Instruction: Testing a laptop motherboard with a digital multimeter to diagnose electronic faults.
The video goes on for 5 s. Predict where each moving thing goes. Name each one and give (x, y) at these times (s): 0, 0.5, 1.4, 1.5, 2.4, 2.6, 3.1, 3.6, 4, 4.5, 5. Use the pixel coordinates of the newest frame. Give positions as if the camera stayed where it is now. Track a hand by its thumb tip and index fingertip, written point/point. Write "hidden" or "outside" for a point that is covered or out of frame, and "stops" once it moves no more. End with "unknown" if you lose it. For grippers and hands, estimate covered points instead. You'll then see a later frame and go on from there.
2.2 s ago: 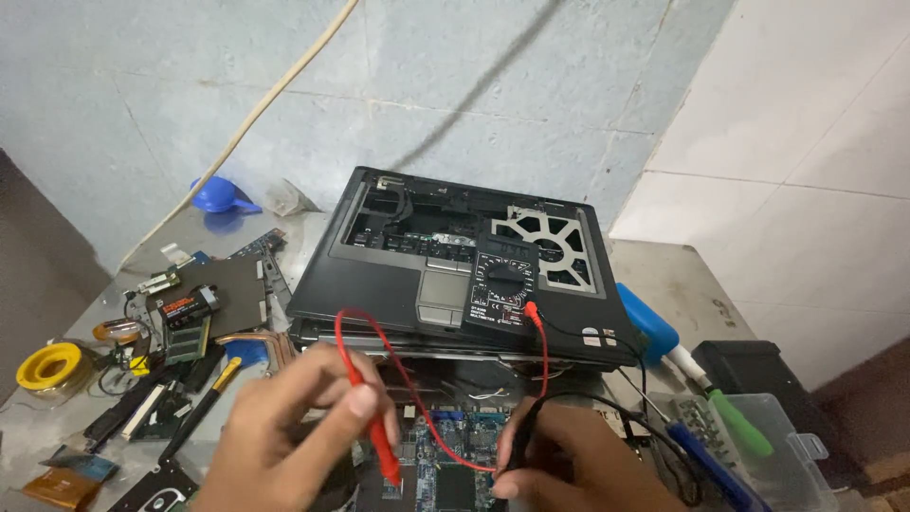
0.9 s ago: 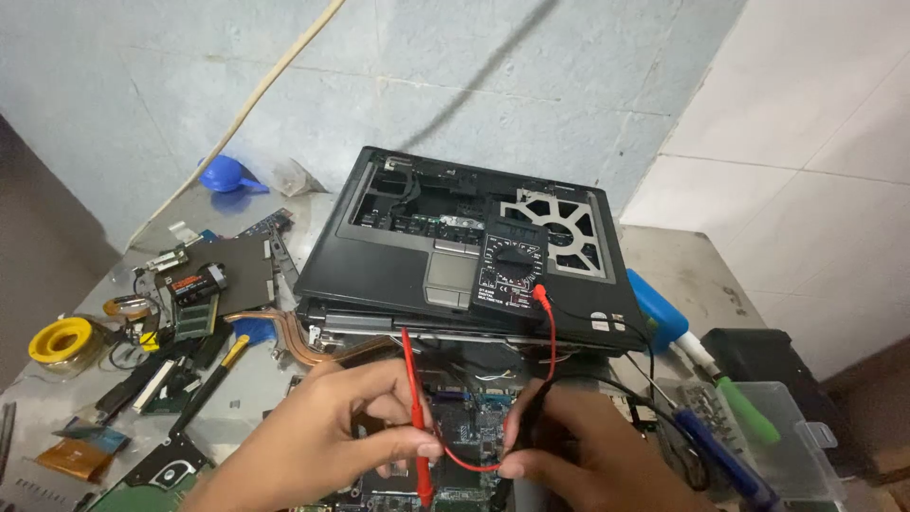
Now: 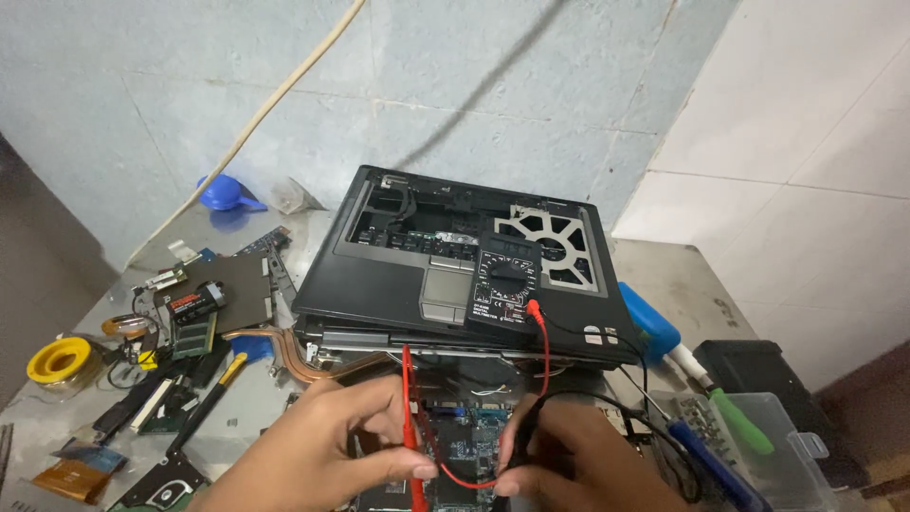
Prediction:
left hand: (436, 458)/(423, 447) (436, 464)/(416, 448) (433, 464)/(412, 450) (433, 465)/(404, 454) (433, 467)/(404, 454) (434, 467)/(402, 456) (432, 465)/(404, 451) (434, 462)/(428, 446) (433, 463)/(410, 451) (442, 469)/(423, 454) (445, 466)/(426, 450)

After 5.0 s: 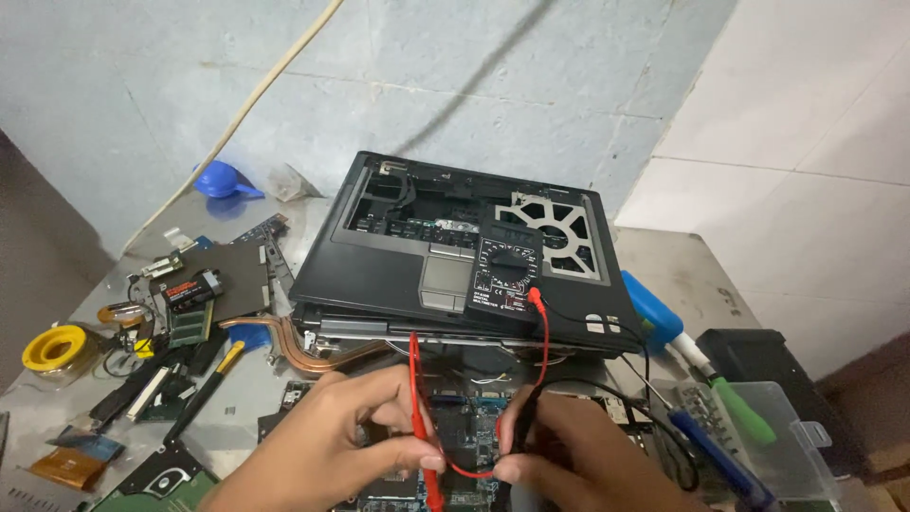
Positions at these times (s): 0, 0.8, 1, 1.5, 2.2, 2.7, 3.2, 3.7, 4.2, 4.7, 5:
left hand: (446, 453)/(427, 438) (452, 452)/(431, 440) (455, 456)/(438, 446) (445, 451)/(444, 424) (442, 457)/(421, 443) (443, 458)/(417, 448) (444, 460)/(425, 442) (442, 460)/(423, 445) (440, 460)/(425, 443) (443, 455)/(425, 444) (442, 452)/(438, 434)

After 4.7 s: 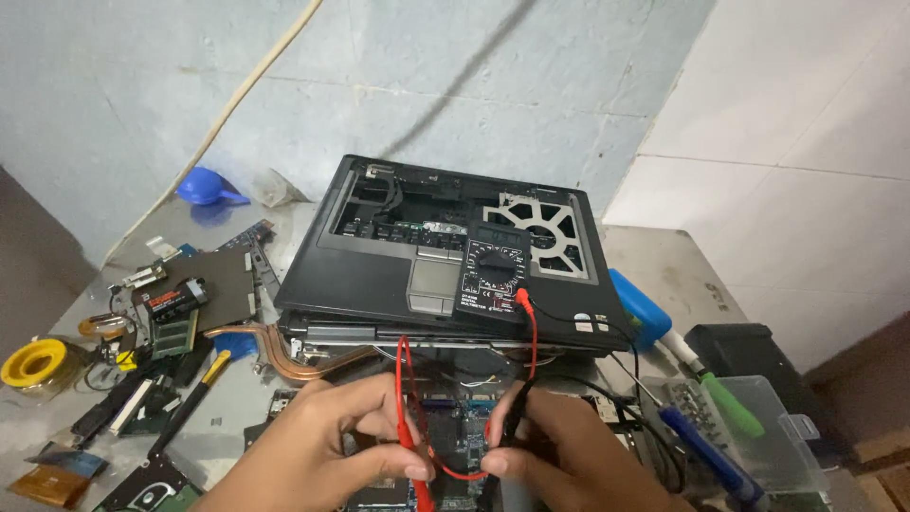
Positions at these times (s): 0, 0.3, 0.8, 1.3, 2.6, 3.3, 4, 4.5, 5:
red multimeter probe: (415, 474) (417, 469) (420, 464) (408, 450) (414, 460) (407, 460) (417, 466) (408, 443) (399, 463)
black multimeter probe: (500, 455) (501, 454) (505, 450) (506, 443) (507, 460) (513, 459) (517, 461) (519, 466) (537, 505)
left hand: (434, 460)/(415, 449) (432, 456)/(429, 438) (437, 462)/(422, 447) (425, 443)/(439, 412) (435, 451)/(406, 438) (429, 452)/(398, 437) (436, 456)/(407, 445) (429, 450)/(434, 425) (426, 465)/(423, 477)
right hand: (486, 459)/(495, 448) (481, 446)/(490, 450) (487, 457)/(493, 451) (483, 442)/(487, 450) (492, 460)/(505, 445) (502, 459)/(512, 447) (504, 461)/(511, 449) (490, 468)/(500, 474) (513, 492)/(515, 492)

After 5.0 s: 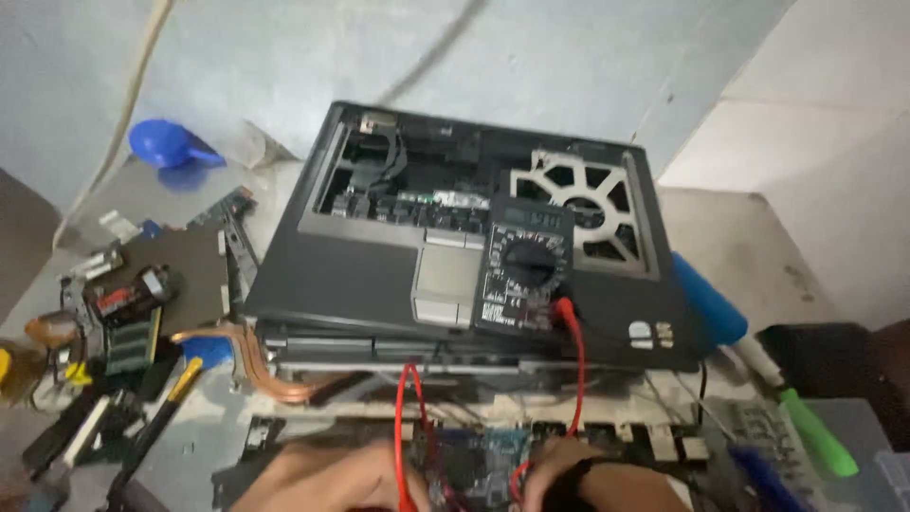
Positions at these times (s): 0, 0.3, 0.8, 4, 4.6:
red multimeter probe: (407, 503) (401, 511) outside (410, 504) outside
black multimeter probe: (560, 499) (556, 511) outside (553, 505) outside
left hand: (438, 508)/outside outside/(418, 503) outside/(422, 503) (432, 500)/(448, 450) outside
right hand: (535, 490)/(535, 478) (522, 510)/outside outside (523, 510)/outside outside/(544, 506)

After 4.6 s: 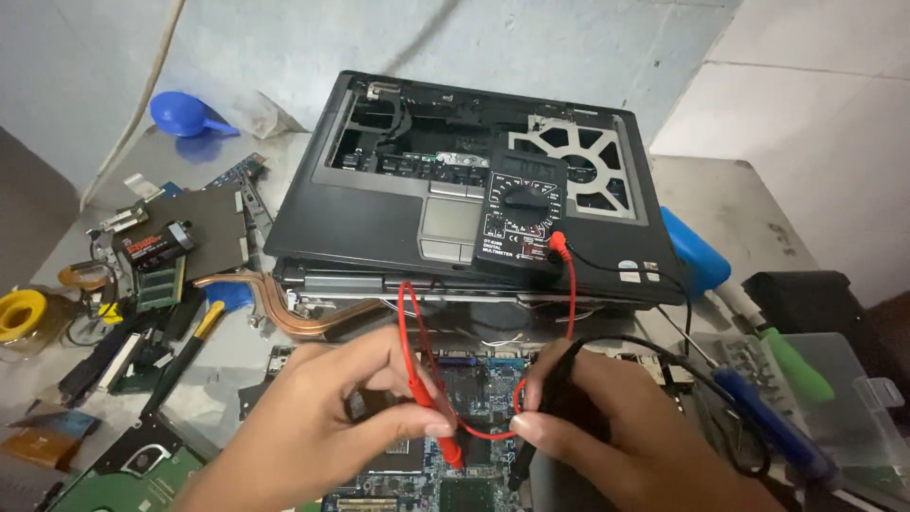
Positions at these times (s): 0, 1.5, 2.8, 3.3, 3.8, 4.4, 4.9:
red multimeter probe: (435, 422) (421, 393) (434, 417) (431, 413) (425, 400) (423, 400) (433, 413)
black multimeter probe: (536, 422) (537, 396) (532, 417) (534, 408) (535, 389) (526, 384) (533, 409)
left hand: (449, 425)/(431, 408) (448, 403)/(431, 380) (445, 403)/(423, 403) (446, 398)/(425, 390) (448, 398)/(440, 382) (444, 401)/(445, 364) (448, 406)/(424, 395)
right hand: (519, 418)/(528, 415) (501, 410)/(513, 409) (506, 420)/(524, 423) (507, 412)/(514, 414) (527, 397)/(511, 407) (525, 400)/(511, 406) (508, 408)/(523, 410)

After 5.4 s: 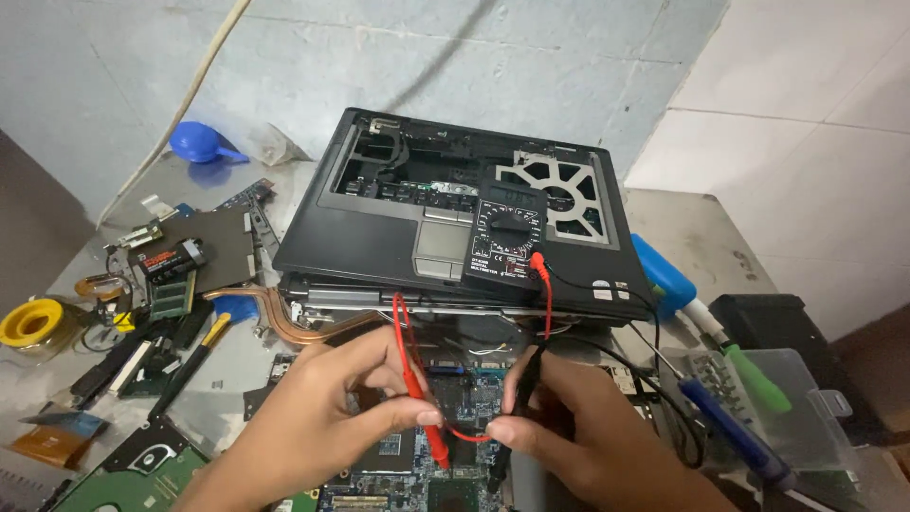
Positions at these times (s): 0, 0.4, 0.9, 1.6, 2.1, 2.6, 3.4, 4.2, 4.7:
left hand: (437, 411)/(414, 402) (438, 413)/(416, 401) (437, 408)/(424, 395) (435, 410)/(426, 391) (434, 410)/(427, 387) (438, 410)/(415, 404) stops

